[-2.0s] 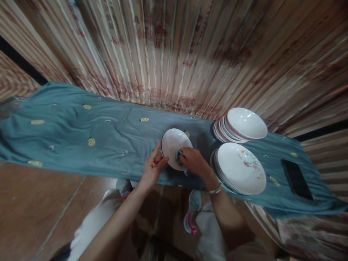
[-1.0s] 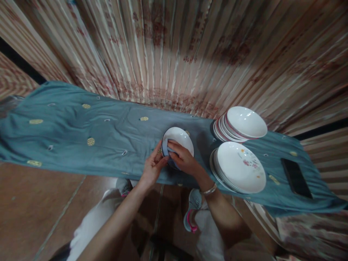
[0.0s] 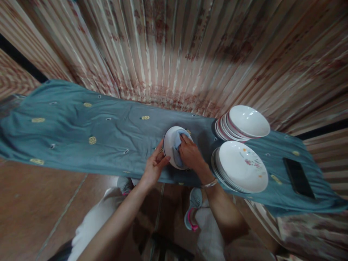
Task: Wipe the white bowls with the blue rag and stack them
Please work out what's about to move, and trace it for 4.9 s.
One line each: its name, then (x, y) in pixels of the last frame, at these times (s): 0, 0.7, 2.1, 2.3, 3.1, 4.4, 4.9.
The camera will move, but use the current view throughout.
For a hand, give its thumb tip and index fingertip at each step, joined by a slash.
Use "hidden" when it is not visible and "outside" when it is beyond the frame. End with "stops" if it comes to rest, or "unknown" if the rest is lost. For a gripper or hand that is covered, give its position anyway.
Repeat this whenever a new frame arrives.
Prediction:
small white bowl: (178, 147) (179, 147) (179, 148) (178, 148) (175, 148) (180, 142) (171, 141)
blue rag: (178, 146) (180, 164) (175, 173) (185, 174) (196, 146) (189, 136) (167, 128)
right hand: (180, 146)/(179, 137) (182, 157)/(183, 160) (178, 168)/(175, 169) (184, 167)/(182, 168) (198, 148)/(193, 148) (193, 135)/(188, 124) (164, 141)/(162, 128)

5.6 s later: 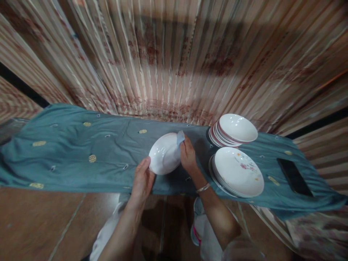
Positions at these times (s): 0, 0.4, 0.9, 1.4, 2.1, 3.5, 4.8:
small white bowl: (165, 154) (168, 153) (166, 153) (162, 153) (160, 154) (168, 150) (173, 153)
blue rag: (180, 141) (166, 141) (169, 140) (178, 145) (176, 158) (163, 152) (184, 150)
left hand: (151, 157)/(152, 157) (154, 157)/(155, 157) (154, 155)/(154, 155) (148, 154)/(150, 152) (145, 155)/(146, 148) (157, 154)/(157, 152) (162, 160)/(164, 157)
right hand: (183, 142)/(180, 134) (164, 156)/(161, 142) (169, 149)/(166, 136) (178, 148)/(178, 140) (172, 168)/(175, 156) (162, 166)/(156, 153) (189, 143)/(187, 134)

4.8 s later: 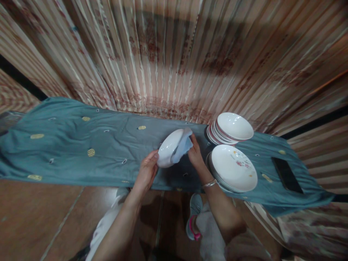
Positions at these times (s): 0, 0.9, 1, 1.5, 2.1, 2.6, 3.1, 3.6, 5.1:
small white bowl: (171, 148) (163, 146) (162, 147) (159, 148) (160, 148) (162, 147) (167, 145) (171, 149) (168, 148)
blue rag: (182, 146) (174, 149) (172, 150) (168, 161) (165, 168) (159, 168) (159, 161) (165, 150) (177, 151)
left hand: (161, 154)/(163, 152) (151, 148)/(150, 148) (149, 149)/(149, 148) (146, 150)/(145, 142) (145, 150)/(146, 142) (142, 149)/(148, 144) (150, 148)/(154, 149) (162, 154)/(164, 151) (158, 151)/(160, 152)
right hand: (187, 139)/(185, 131) (179, 148)/(179, 140) (178, 148)/(178, 141) (176, 154)/(175, 148) (163, 179)/(169, 161) (160, 176)/(155, 164) (158, 171)/(153, 159) (162, 162)/(162, 146) (180, 151)/(181, 141)

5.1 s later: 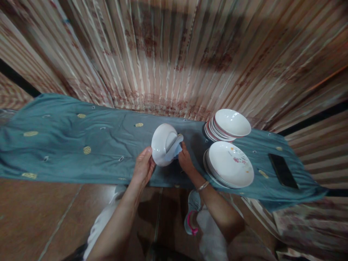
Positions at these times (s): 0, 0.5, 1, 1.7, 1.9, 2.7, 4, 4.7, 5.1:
blue rag: (174, 149) (166, 159) (161, 163) (156, 152) (158, 150) (160, 161) (165, 149) (165, 162) (162, 166)
left hand: (154, 148)/(156, 149) (149, 144)/(150, 146) (147, 144)/(147, 145) (150, 146)/(148, 147) (150, 145)/(148, 148) (148, 146)/(147, 147) (156, 152)/(154, 149) (153, 149)/(149, 149) (154, 148)/(151, 148)
right hand: (178, 148)/(178, 138) (173, 157)/(175, 145) (164, 165)/(167, 148) (158, 148)/(159, 136) (163, 145)/(162, 135) (165, 157)/(167, 147) (171, 140)/(168, 132) (175, 163)/(171, 149) (173, 165)/(164, 153)

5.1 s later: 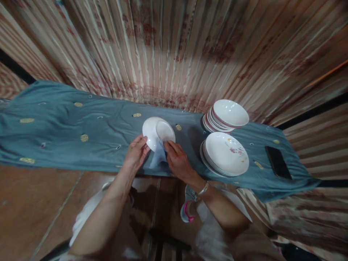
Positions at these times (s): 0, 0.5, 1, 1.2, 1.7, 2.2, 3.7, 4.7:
small white bowl: (158, 136) (162, 134) (165, 135) (165, 137) (165, 137) (159, 138) (160, 140) (166, 140)
blue rag: (158, 154) (149, 145) (157, 141) (164, 138) (174, 133) (168, 137) (154, 159) (161, 148)
left hand: (150, 136)/(147, 136) (156, 142)/(154, 139) (161, 147)/(162, 144) (161, 147)/(163, 143) (161, 147)/(162, 143) (152, 139)/(150, 138) (153, 142)/(151, 140) (165, 154)/(165, 152)
right hand: (169, 153)/(161, 142) (150, 152)/(145, 138) (160, 132)/(154, 122) (167, 123)/(162, 116) (178, 123)/(173, 120) (173, 133)/(171, 129) (158, 159)/(155, 141) (166, 138)/(157, 128)

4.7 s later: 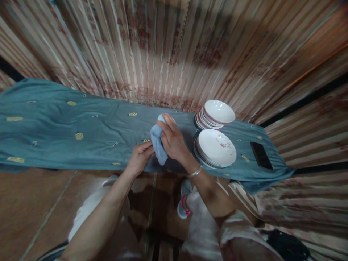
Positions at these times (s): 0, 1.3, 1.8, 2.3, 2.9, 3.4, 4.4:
small white bowl: (163, 134) (161, 136) (155, 135) (159, 133) (158, 134) (158, 134) (162, 136)
blue rag: (158, 142) (170, 136) (160, 146) (153, 149) (160, 149) (156, 155) (163, 139)
left hand: (162, 147)/(162, 146) (156, 143)/(155, 141) (150, 137)/(148, 136) (154, 139)/(154, 137) (153, 140)/(153, 137) (152, 138)/(151, 136) (159, 145)/(158, 141)
right hand: (162, 133)/(154, 124) (172, 131)/(168, 131) (165, 143)/(165, 133) (159, 140)/(160, 126) (166, 143)/(166, 131) (162, 155)/(162, 138) (169, 131)/(168, 121)

